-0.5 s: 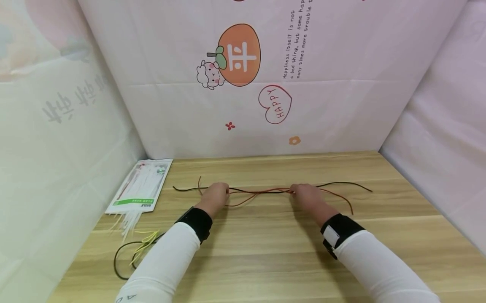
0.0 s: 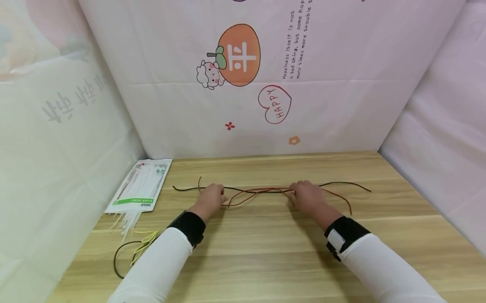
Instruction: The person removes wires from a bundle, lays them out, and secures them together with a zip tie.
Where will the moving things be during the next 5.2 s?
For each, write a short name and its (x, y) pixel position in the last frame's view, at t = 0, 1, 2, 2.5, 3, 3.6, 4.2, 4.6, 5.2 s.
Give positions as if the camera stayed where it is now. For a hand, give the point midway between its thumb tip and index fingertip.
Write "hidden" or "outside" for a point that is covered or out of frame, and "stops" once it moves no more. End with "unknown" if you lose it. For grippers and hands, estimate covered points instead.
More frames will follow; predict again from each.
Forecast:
black wire: (124, 246) (124, 246) (156, 267) (224, 246) (226, 235) (235, 241) (237, 244) (226, 238) (237, 209)
yellow wire: (145, 243) hidden hidden hidden hidden (217, 252) hidden hidden hidden
left hand: (229, 198) (187, 235) (188, 232) (240, 218) (232, 208) (249, 216) (255, 217) (246, 218) (233, 217)
right hand: (294, 194) (288, 212) (281, 213) (253, 222) (260, 217) (258, 216) (260, 216) (271, 206) (284, 198)

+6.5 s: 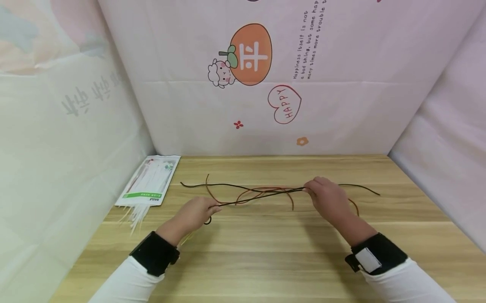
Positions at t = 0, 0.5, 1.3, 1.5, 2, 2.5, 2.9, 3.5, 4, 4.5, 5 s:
black wire: (241, 201) (242, 200) (245, 196) (245, 196) (244, 196) (243, 198) (242, 194) (242, 189) (243, 190) (244, 188) (248, 186)
yellow wire: (185, 240) (189, 237) (193, 228) (193, 227) (190, 229) (192, 229) (187, 227) (193, 217) (197, 214) (195, 207) (200, 201)
left hand: (224, 211) (218, 213) (211, 211) (209, 212) (206, 217) (201, 219) (198, 215) (202, 206) (199, 208) (197, 203) (199, 199)
right hand: (310, 190) (313, 188) (321, 181) (323, 181) (319, 179) (323, 179) (324, 177) (329, 174) (329, 173) (330, 174) (334, 174)

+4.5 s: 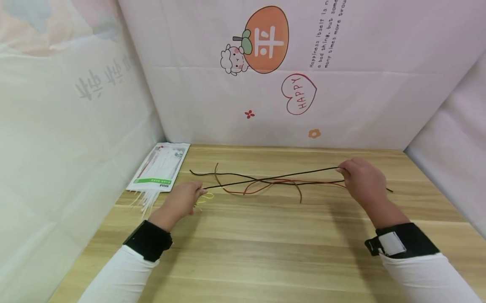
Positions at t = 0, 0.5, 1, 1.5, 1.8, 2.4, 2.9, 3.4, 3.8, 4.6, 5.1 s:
black wire: (254, 180) (259, 178) (258, 181) (255, 189) (253, 193) (257, 191) (268, 180) (275, 176) (277, 179) (282, 169) (282, 169)
yellow wire: (205, 198) (211, 192) (210, 198) (196, 220) (191, 226) (175, 243) stops
left hand: (207, 194) (209, 190) (211, 193) (203, 208) (196, 213) (195, 208) (192, 187) (203, 173) (212, 171) (189, 173) (194, 229)
right hand: (344, 170) (348, 170) (353, 170) (358, 172) (355, 173) (361, 175) (367, 175) (362, 181) (363, 184) (354, 184) (331, 218)

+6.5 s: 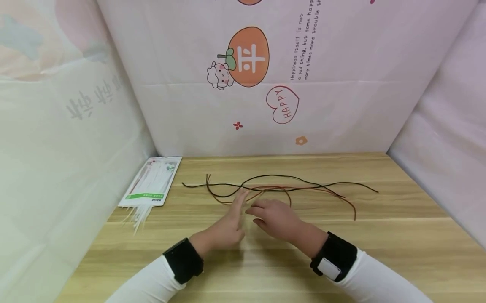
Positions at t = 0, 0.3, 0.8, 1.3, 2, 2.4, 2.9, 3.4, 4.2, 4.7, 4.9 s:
yellow wire: (223, 229) (232, 230) (247, 232) (249, 225) (247, 220) (250, 212) (248, 210) (253, 215) (251, 209) (252, 209) (252, 213)
left hand: (249, 210) (253, 210) (251, 208) (252, 205) (258, 208) (259, 213) (254, 215) (256, 221) (260, 219) (254, 219) (253, 222)
right hand: (256, 218) (251, 216) (254, 215) (254, 213) (261, 207) (261, 206) (270, 207) (277, 207) (277, 201) (282, 200) (283, 200)

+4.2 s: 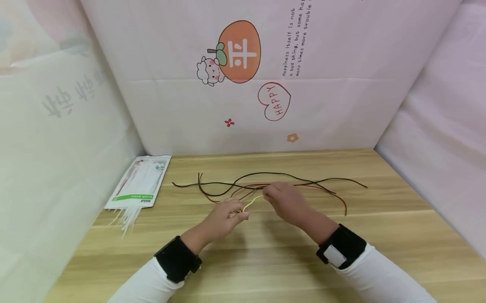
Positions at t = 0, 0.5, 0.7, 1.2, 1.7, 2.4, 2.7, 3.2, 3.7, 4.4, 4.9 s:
left hand: (253, 217) (248, 218) (246, 221) (242, 217) (253, 206) (246, 210) (250, 212) (243, 215) (242, 217) (244, 216) (237, 216)
right hand: (270, 199) (275, 198) (276, 198) (279, 198) (277, 201) (276, 207) (278, 209) (276, 207) (276, 205) (282, 205) (285, 199)

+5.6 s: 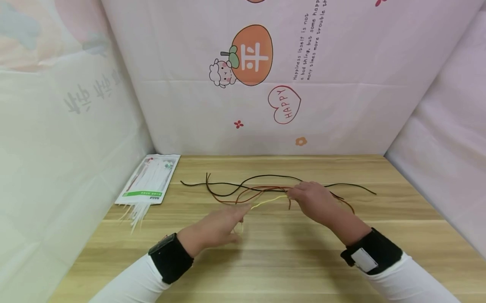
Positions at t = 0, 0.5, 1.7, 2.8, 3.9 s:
left hand: (251, 222) (246, 214) (237, 207) (251, 219) (245, 201)

